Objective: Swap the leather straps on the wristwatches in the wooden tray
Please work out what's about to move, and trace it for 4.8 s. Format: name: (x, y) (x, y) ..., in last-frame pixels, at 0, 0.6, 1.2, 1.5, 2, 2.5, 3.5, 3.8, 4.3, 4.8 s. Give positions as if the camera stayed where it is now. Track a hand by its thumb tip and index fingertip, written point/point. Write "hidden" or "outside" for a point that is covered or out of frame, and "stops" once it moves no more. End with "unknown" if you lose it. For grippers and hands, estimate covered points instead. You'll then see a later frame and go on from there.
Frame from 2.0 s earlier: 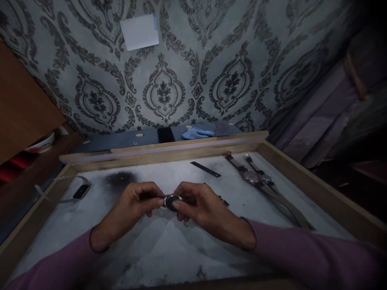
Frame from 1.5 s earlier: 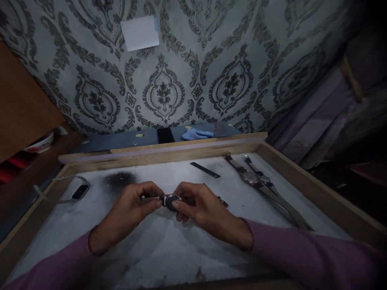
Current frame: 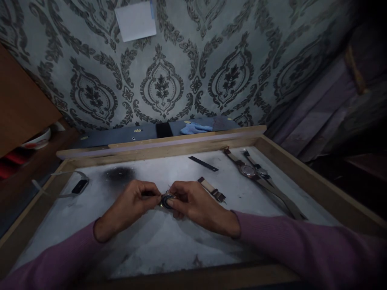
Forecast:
thin metal pin tool: hidden (175, 178) (170, 190) hidden hidden hidden hidden hidden hidden hidden
left hand: (164, 199)/(161, 209) (162, 198)/(157, 206) (159, 198)/(155, 204) (158, 198)/(155, 205) (158, 199)/(155, 204) (159, 197)/(157, 202) (160, 199)/(158, 200) (159, 202)/(157, 201) (157, 203)/(155, 202) (156, 204)/(158, 202)
right hand: (167, 201)/(170, 204) (174, 185)/(177, 194) (170, 190)/(173, 200) (175, 205)/(173, 211) (169, 200)/(169, 203) (170, 201)/(167, 206) (182, 207)/(172, 211) (176, 204)/(172, 211) stops

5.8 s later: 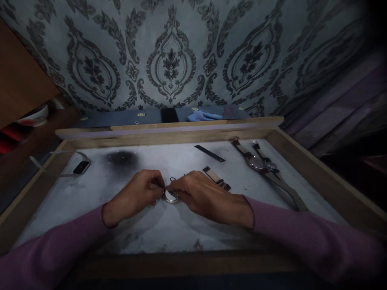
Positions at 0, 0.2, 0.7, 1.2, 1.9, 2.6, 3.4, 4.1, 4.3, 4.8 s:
left hand: (163, 193)/(164, 192) (163, 194)/(165, 193) (167, 202)/(164, 191) (165, 199)/(166, 195) (167, 200)/(167, 198) (165, 200)/(167, 198) (168, 201)/(168, 198) (168, 198)/(168, 196) (168, 196)/(167, 194) (164, 196)/(161, 191)
right hand: (176, 192)/(176, 203) (175, 192)/(178, 205) (176, 192)/(178, 204) (176, 193)/(176, 203) (177, 193)/(176, 199) (176, 191)/(178, 201) (180, 191)/(173, 197) stops

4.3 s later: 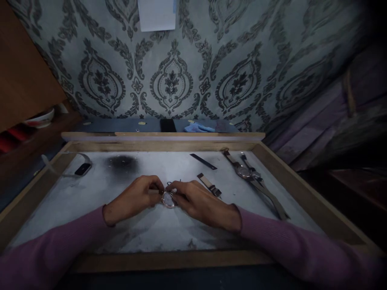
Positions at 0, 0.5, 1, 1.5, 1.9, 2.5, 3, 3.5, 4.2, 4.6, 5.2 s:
round metal watch case: (168, 200) (169, 199) (169, 200) (170, 196) (166, 209) (166, 211) (173, 184) (170, 189) stops
thin metal pin tool: (169, 192) (169, 187) (170, 183) (171, 178) (167, 183) hidden hidden hidden hidden hidden hidden
left hand: (166, 197)/(165, 196) (162, 197)/(159, 193) (158, 197)/(159, 196) (159, 196)/(157, 195) (159, 192)/(157, 193) (159, 189)/(156, 191) (161, 193)/(160, 194) (161, 193)/(160, 194) (161, 191)/(159, 192) (160, 193)/(160, 194) (160, 194)/(160, 197)
right hand: (176, 197)/(168, 199) (179, 193)/(169, 197) (170, 208)/(173, 197) (168, 206)/(173, 191) (168, 196)/(174, 192) (165, 214)/(166, 205) (167, 184)/(172, 188) (166, 187)/(169, 190) (164, 191)/(169, 189) (164, 189)/(170, 191) (165, 186)/(169, 191)

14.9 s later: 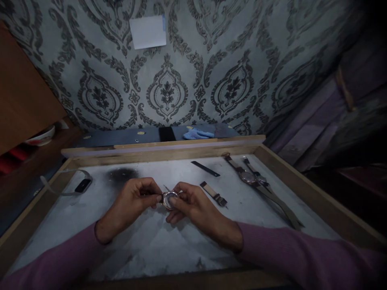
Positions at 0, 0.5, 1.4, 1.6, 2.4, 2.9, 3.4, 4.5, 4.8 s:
left hand: (164, 198)/(161, 201) (164, 198)/(162, 199) (163, 197)/(162, 198) (164, 196)/(164, 198) (163, 196)/(164, 197) (164, 195)/(161, 191) (163, 197)/(162, 197) (165, 198)/(162, 204) (163, 197)/(161, 203)

